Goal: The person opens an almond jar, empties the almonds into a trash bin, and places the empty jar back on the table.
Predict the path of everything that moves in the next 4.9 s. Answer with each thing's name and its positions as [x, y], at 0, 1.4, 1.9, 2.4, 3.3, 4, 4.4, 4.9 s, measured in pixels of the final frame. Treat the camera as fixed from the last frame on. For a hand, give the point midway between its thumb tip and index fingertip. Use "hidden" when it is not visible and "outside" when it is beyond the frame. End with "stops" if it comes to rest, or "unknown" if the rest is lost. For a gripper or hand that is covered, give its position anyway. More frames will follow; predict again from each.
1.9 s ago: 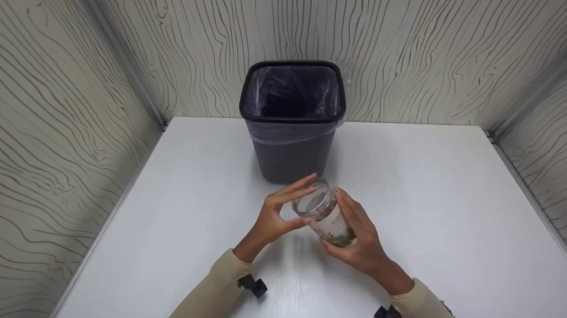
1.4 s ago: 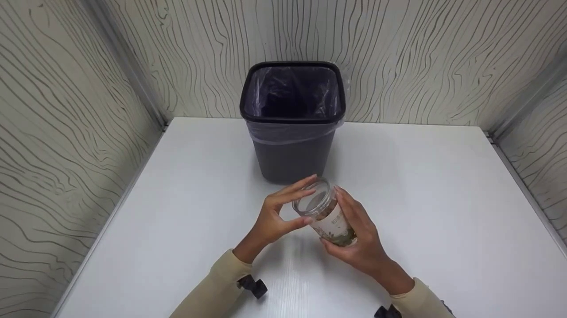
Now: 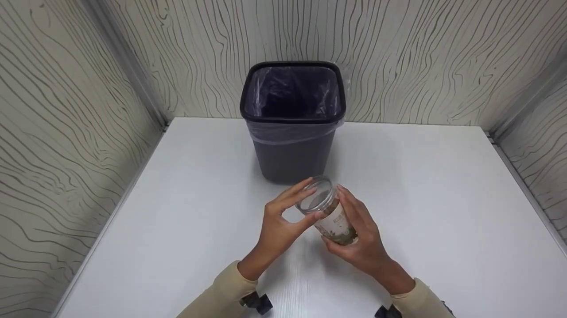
clear round plastic lid: [315, 195] [316, 199] [316, 199] [317, 197] [317, 196] [310, 191] [307, 188] [303, 187]
left hand: [325, 208] [324, 213] [324, 212] [326, 210] [327, 208] [318, 202] [313, 196] [307, 193]

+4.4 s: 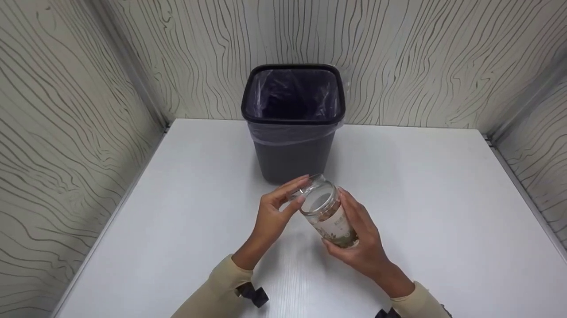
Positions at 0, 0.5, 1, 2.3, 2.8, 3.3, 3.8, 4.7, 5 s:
clear round plastic lid: [307, 188] [303, 187] [303, 188] [300, 194] [298, 200] [298, 206] [296, 210] [296, 215] [298, 215]
left hand: [313, 196] [307, 193] [305, 193] [300, 195] [300, 200] [298, 205] [298, 209] [295, 213] [294, 213]

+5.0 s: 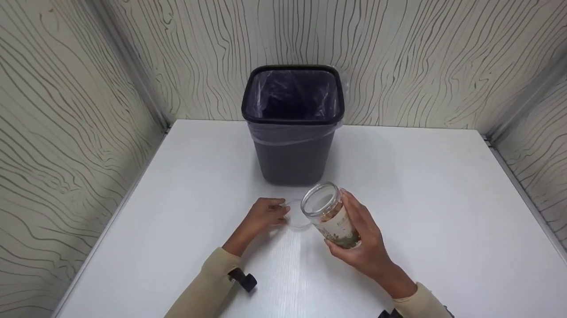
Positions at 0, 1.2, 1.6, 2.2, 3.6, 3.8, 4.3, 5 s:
clear almond jar with white label: [332, 217] [333, 218] [332, 218] [332, 218] [337, 213] [340, 207] [349, 193] [357, 170]
left hand: [294, 213] [276, 183] [248, 147] [246, 112] [259, 100] unknown
right hand: [342, 229] [343, 228] [342, 228] [342, 228] [347, 223] [350, 218] [357, 203] [367, 180]

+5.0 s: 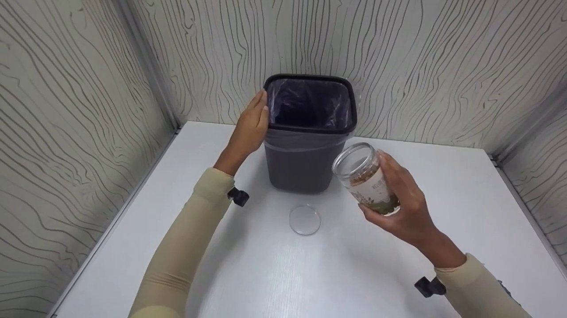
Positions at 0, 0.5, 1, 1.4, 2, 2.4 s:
clear almond jar with white label: [368, 180] [373, 163] [380, 139] [380, 122] [376, 110] [372, 107]
right hand: [377, 190] [383, 174] [390, 152] [389, 135] [385, 123] [381, 121]

